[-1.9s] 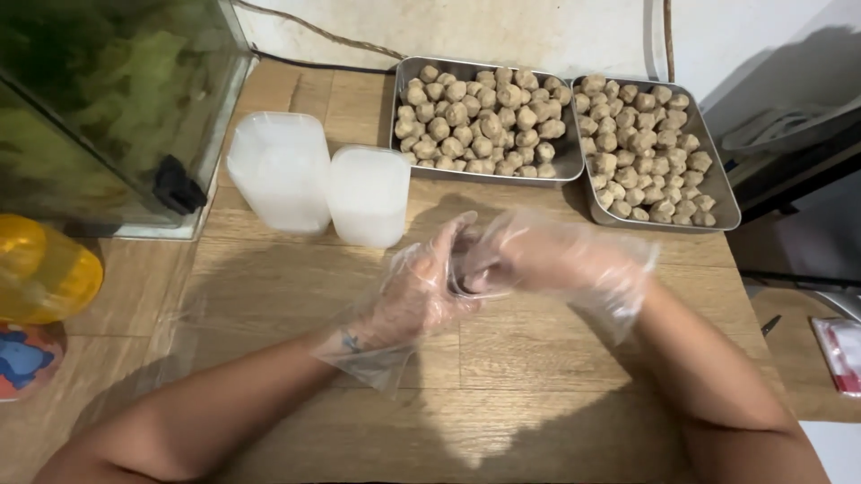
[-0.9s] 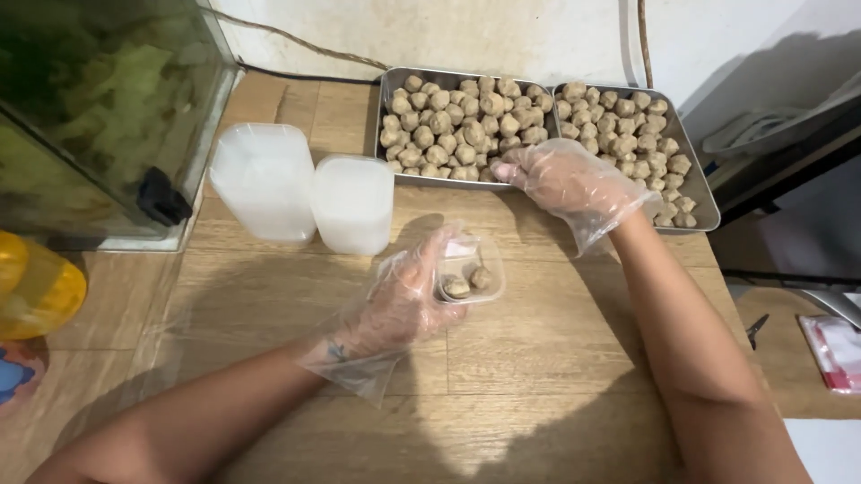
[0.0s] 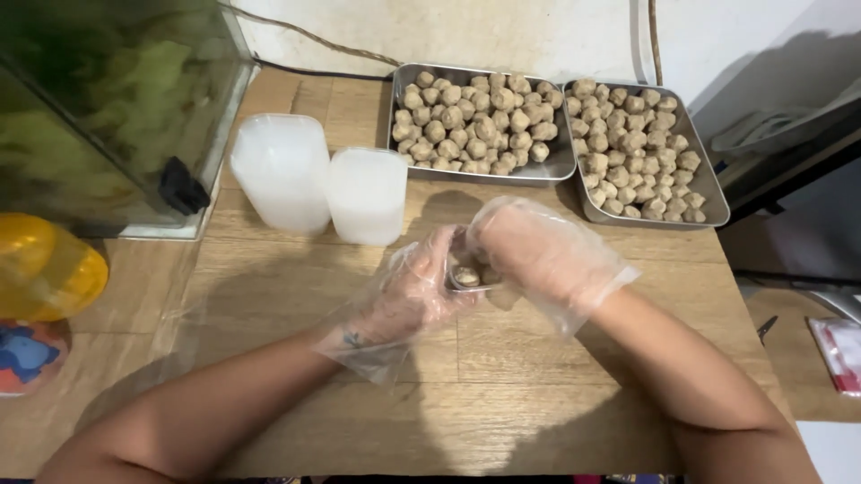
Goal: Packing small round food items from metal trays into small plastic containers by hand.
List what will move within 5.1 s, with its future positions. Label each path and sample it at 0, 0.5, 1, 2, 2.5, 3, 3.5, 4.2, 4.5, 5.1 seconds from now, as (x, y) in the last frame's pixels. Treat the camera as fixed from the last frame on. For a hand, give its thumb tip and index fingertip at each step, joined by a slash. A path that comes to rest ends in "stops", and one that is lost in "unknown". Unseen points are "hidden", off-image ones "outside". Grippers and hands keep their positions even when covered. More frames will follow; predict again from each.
small clear plastic container: (472, 269) (461, 269) (471, 277) (480, 275) (472, 271) (484, 273) (484, 273) (485, 276) (516, 293) (643, 361)
clear plastic lid: hidden hidden (361, 178) (367, 177) (371, 169) (504, 255) (502, 255) (485, 266) (516, 286) hidden
pair of round brown food balls: (474, 276) (461, 275) (472, 281) (471, 281) (473, 279) (476, 280) (479, 280) (483, 286) (514, 303) hidden
pair of round brown food balls: (474, 253) (459, 254) (461, 256) (464, 260) (471, 256) (475, 259) (479, 261) (480, 270) (511, 281) hidden
left hand: (489, 309)/(475, 238) (492, 301)/(473, 205) (479, 285)/(471, 241) (480, 292)/(477, 226) (476, 293)/(466, 222) (481, 259)/(486, 225) (459, 244)/(455, 228) (465, 257)/(460, 234) (496, 282)/(496, 253) (402, 239)/(431, 169)
right hand: (489, 253)/(488, 259) (437, 288)/(414, 299) (382, 231)/(367, 133) (363, 221)/(345, 109) (371, 210)/(358, 81) (551, 239)/(498, 227) (539, 240)/(528, 222) (498, 253)/(495, 232) (514, 203)/(513, 189) (510, 143)/(501, 126)

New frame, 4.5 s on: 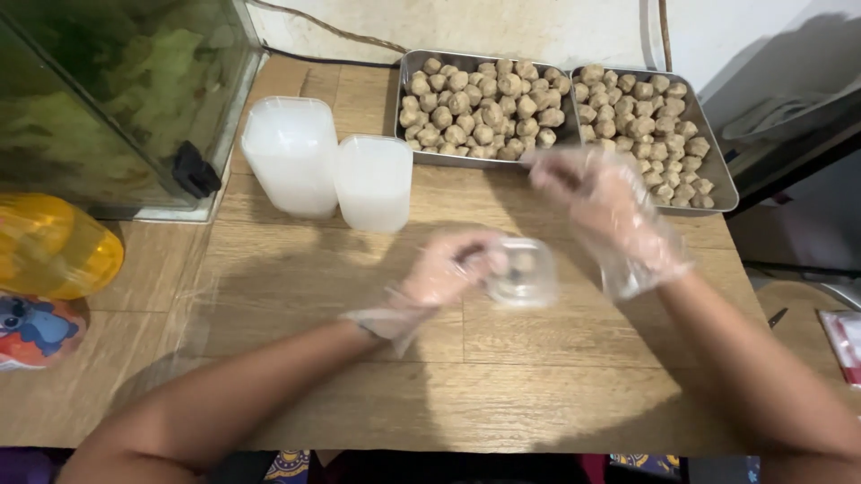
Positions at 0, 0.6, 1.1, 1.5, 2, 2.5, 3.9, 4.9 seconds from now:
small clear plastic container: (521, 274) (645, 338) hidden hidden hidden hidden hidden hidden
small clear plastic container: hidden (291, 129) (291, 129) (294, 128) (304, 90) (498, 282) (506, 270) (505, 278)
pair of round brown food balls: hidden hidden (536, 98) (580, 121) (591, 128) (515, 264) (499, 285) (501, 289)
pair of round brown food balls: hidden hidden hidden hidden hidden hidden (512, 112) (512, 265)
left hand: (501, 264)/(501, 236) (408, 218)/(437, 149) (283, 179)/(309, 74) (271, 171)/(295, 105) (307, 55)/(308, 58) (494, 264)/(512, 235) (512, 319)/(498, 259) (502, 309)/(490, 275)
right hand: (519, 184)/(518, 171) (516, 127)/(508, 110) (530, 112)/(523, 94) (569, 136)/(562, 107) (579, 145)/(569, 109) (495, 252)/(557, 308) (506, 142)/(504, 130) (514, 278)/(517, 246)

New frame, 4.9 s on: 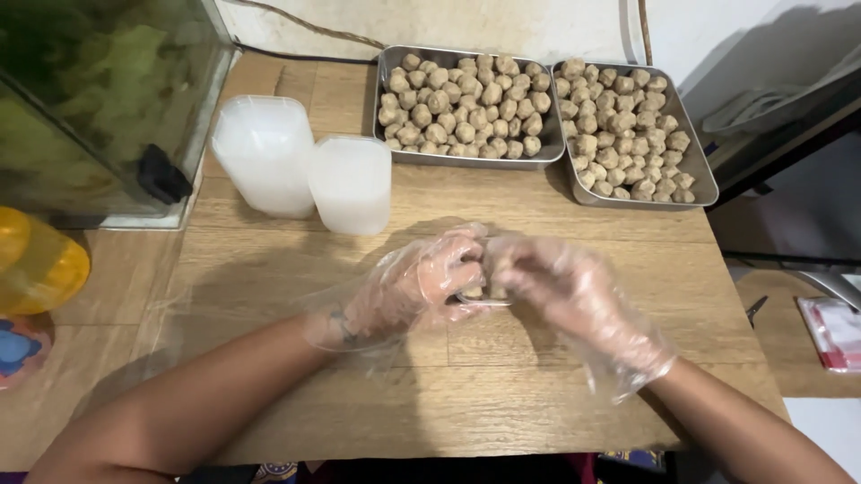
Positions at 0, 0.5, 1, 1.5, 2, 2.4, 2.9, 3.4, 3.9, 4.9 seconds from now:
small clear plastic container: (486, 280) (481, 280) (475, 277) (458, 270) (471, 256) (477, 257) (556, 302) (635, 341) (635, 341) hidden
clear plastic lid: hidden (348, 168) (344, 164) (415, 121) (505, 249) (482, 250) (558, 295) (629, 326) hidden hidden
small clear plastic container: hidden hidden hidden hidden hidden hidden (259, 129) (262, 127) (265, 125) (488, 270)
pair of round brown food balls: (482, 290) (478, 288) (471, 286) (462, 284) (471, 268) (475, 268) (557, 316) (634, 348) hidden hidden
pair of round brown food balls: (492, 266) (482, 265) (471, 265) (459, 264) (468, 245) (474, 248) (554, 294) (630, 325) hidden hidden
left hand: (486, 309)/(473, 274) (485, 309)/(480, 270) (491, 310)/(497, 276) (490, 306)/(478, 210) (485, 298)/(469, 183) (480, 300)/(471, 192) (500, 321)/(530, 275) (321, 129)/(326, 140) (232, 146)/(244, 174) (490, 302)/(476, 304)
right hand: (497, 277)/(499, 244) (490, 268)/(486, 246) (350, 216)/(324, 118) (404, 138)/(389, 114) (499, 241)/(503, 214) (477, 242)/(483, 216) (567, 264)/(574, 277) (529, 115)/(526, 119) (516, 128)/(512, 135) (509, 135)/(506, 125)

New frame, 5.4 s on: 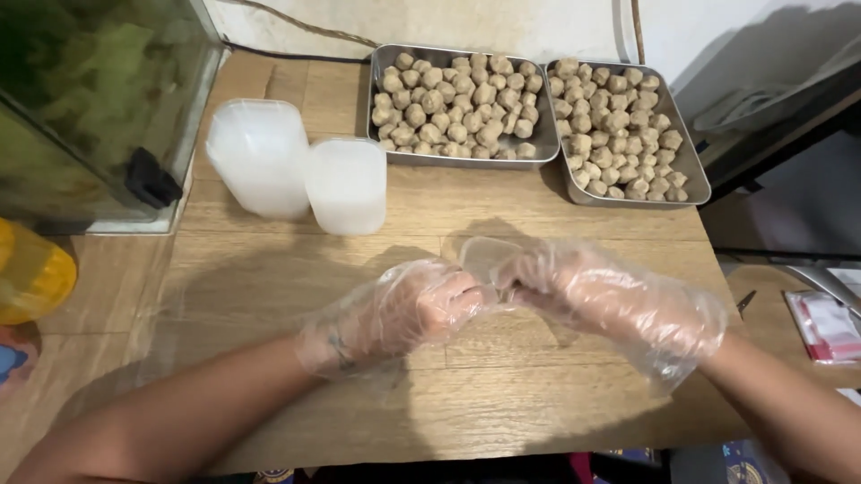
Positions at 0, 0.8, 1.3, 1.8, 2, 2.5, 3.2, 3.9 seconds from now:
small clear plastic container: (490, 269) (490, 275) (494, 280) (496, 275) (494, 273) (496, 272) (506, 281) (498, 286)
round brown food ball: hidden hidden hidden (525, 152) (538, 177) (525, 272) hidden hidden
round brown food ball: hidden hidden hidden hidden hidden hidden (505, 145) (495, 279)
left hand: (483, 305)/(465, 313) (474, 305)/(454, 319) (482, 314)/(460, 318) (485, 316)/(470, 314) (482, 314)/(476, 311) (488, 314)/(473, 314) (501, 327)/(495, 294) (490, 310)/(471, 286)
right hand: (516, 299)/(501, 280) (505, 234)/(517, 187) (490, 184)/(499, 156) (507, 172)/(510, 161) (533, 190)/(535, 181) (560, 279)/(562, 268) (495, 156)/(498, 149) (510, 260)/(525, 259)

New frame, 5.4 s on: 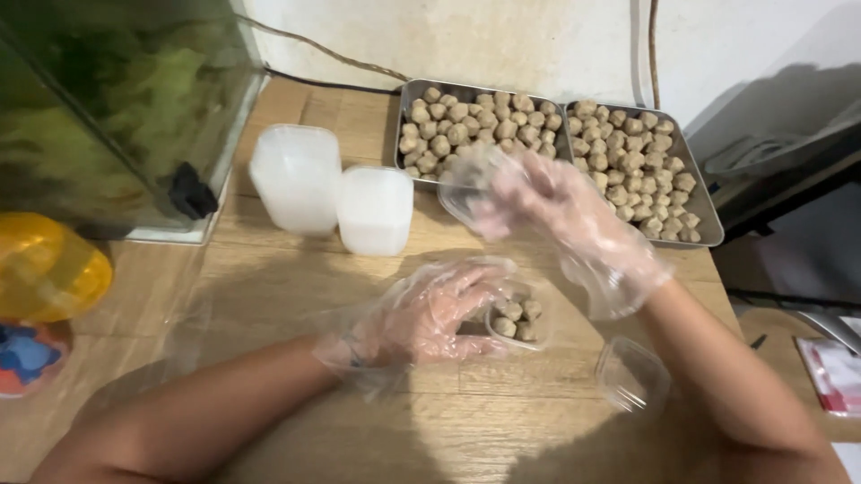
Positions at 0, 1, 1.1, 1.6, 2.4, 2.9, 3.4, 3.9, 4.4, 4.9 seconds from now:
small clear plastic container: (518, 317) (510, 315) (509, 316) (588, 358) hidden hidden hidden hidden hidden hidden
clear plastic lid: (478, 188) (510, 307) (509, 309) (584, 350) hidden hidden hidden hidden hidden hidden
small clear plastic container: hidden hidden hidden (309, 159) (306, 158) (305, 158) (319, 85) (501, 334) (532, 335) (542, 358)
pair of round brown food balls: hidden hidden hidden hidden hidden hidden hidden hidden (530, 159) (519, 233)
left hand: (501, 350)/(511, 292) (498, 353)/(510, 273) (495, 353)/(510, 270) (580, 383)/(617, 323) (347, 245)/(371, 167) (281, 199)/(315, 130) (313, 180)/(321, 75) (500, 320)/(533, 230) (515, 167)/(509, 166) (538, 364)/(545, 335)
right hand: (498, 195)/(483, 173) (476, 198)/(478, 190) (431, 206)/(434, 195) (347, 103)/(336, 104) (496, 284)/(481, 278) (518, 296)/(509, 291) (520, 267)/(506, 242) (535, 294)/(526, 291) (528, 328)/(530, 314) (540, 185)/(529, 188)

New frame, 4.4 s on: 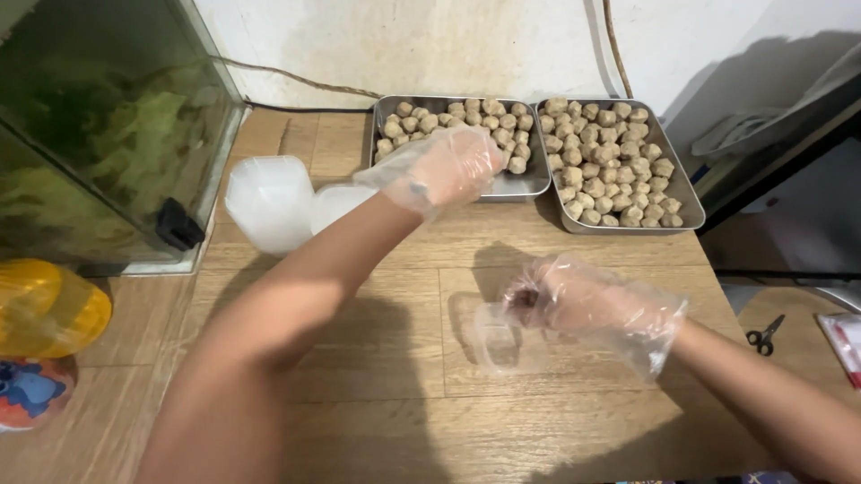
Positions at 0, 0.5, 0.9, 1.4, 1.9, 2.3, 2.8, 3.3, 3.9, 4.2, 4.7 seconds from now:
small clear plastic container: (509, 336) (505, 358) (493, 347) (484, 307) (473, 305) (475, 303) (471, 312) (465, 306) stops
clear plastic lid: hidden hidden hidden hidden hidden hidden hidden (335, 215) (349, 215) (354, 214) (415, 169)
pair of round brown food balls: (495, 164) (483, 239) (469, 324) (459, 301) (458, 301) stops
round brown food ball: hidden hidden (485, 179) (497, 240) (482, 295) (470, 296) stops
round brown food ball: hidden hidden hidden hidden hidden hidden hidden (480, 205) (477, 314) stops
left hand: (483, 173)/(478, 172) (503, 365)/(509, 335) (479, 343)/(485, 327) (471, 310)/(473, 277) (466, 311)/(476, 280) (461, 314)/(475, 272) (469, 323)/(484, 279) (454, 301)/(466, 275) (374, 264)/(393, 196) (346, 272)/(359, 202) (373, 149)/(453, 127)
right hand: (504, 330)/(508, 316) (496, 189)/(489, 192) (471, 194)/(481, 187) (518, 262)/(521, 247) (488, 331)/(488, 320) (460, 332)/(439, 314) (455, 226)/(446, 207) (473, 197)/(484, 174) (520, 252)/(529, 256) (521, 280)/(515, 274) (497, 279)/(477, 207)

